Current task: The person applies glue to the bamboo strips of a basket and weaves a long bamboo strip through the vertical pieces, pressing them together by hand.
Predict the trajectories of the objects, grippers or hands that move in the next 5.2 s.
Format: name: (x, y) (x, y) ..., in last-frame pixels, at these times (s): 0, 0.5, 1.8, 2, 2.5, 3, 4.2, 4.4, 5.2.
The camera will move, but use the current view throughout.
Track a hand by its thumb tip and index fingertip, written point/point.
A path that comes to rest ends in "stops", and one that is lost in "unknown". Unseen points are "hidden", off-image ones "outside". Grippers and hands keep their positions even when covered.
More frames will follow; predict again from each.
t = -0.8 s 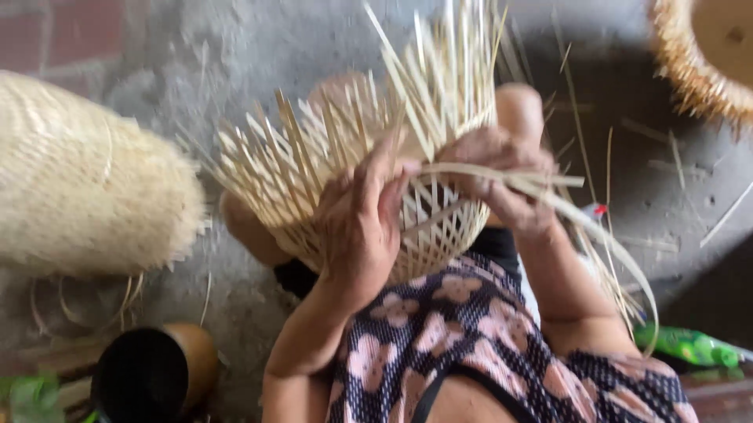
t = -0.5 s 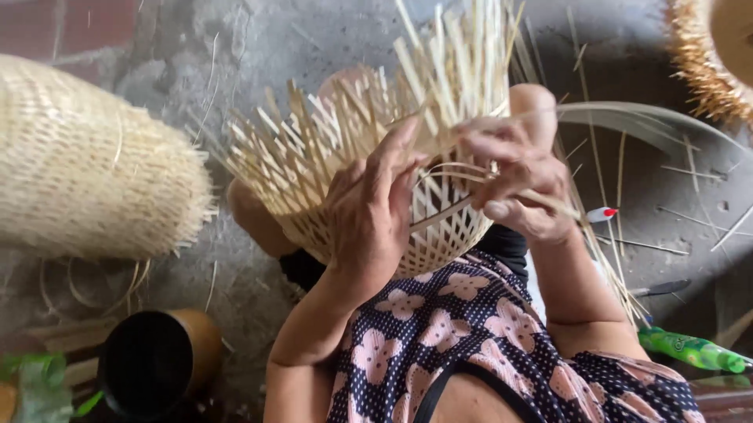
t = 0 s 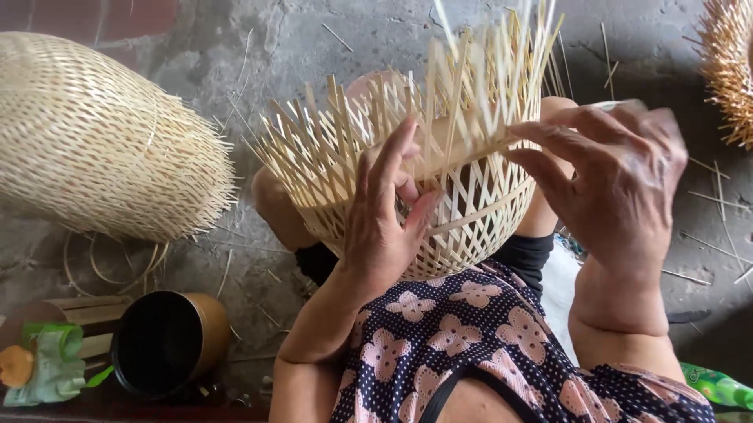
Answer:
unfinished open-weave bamboo basket: (412, 182) (410, 175) (397, 185) (402, 185) (406, 177) (401, 181) (395, 184) (392, 187) (399, 175)
long thin bamboo strip: (508, 141) (516, 149) (505, 151) (545, 128) (539, 123) (536, 125) (517, 137) (501, 141) (461, 157)
left hand: (443, 189)/(403, 130) (440, 191)/(418, 162) (436, 190)/(410, 160) (438, 192)/(410, 162) (421, 205)/(386, 182) (412, 186)/(377, 151) (392, 194)/(375, 189) (385, 194)/(352, 161) (307, 209)/(300, 205)
right hand: (505, 152)/(522, 123) (490, 158)/(534, 107) (425, 168)/(429, 153) (431, 152)/(424, 125) (411, 164)/(413, 133) (407, 171)/(410, 147) (389, 184)/(391, 154) (390, 187)/(384, 169) outside

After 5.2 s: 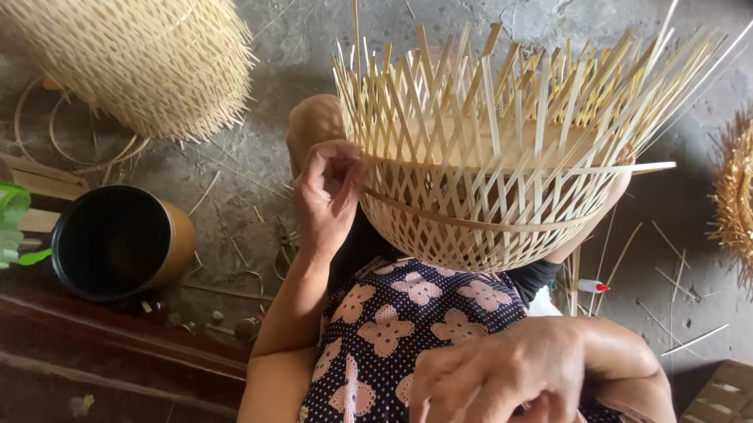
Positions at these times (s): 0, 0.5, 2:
unfinished open-weave bamboo basket: (476, 165) (474, 164) (514, 157)
long thin bamboo strip: (553, 172) (572, 170) (623, 173)
left hand: (364, 161)/(359, 154) (330, 146)/(320, 122) (485, 186)/(486, 122)
right hand: outside (631, 175)/(631, 161) (524, 255)/(568, 204)

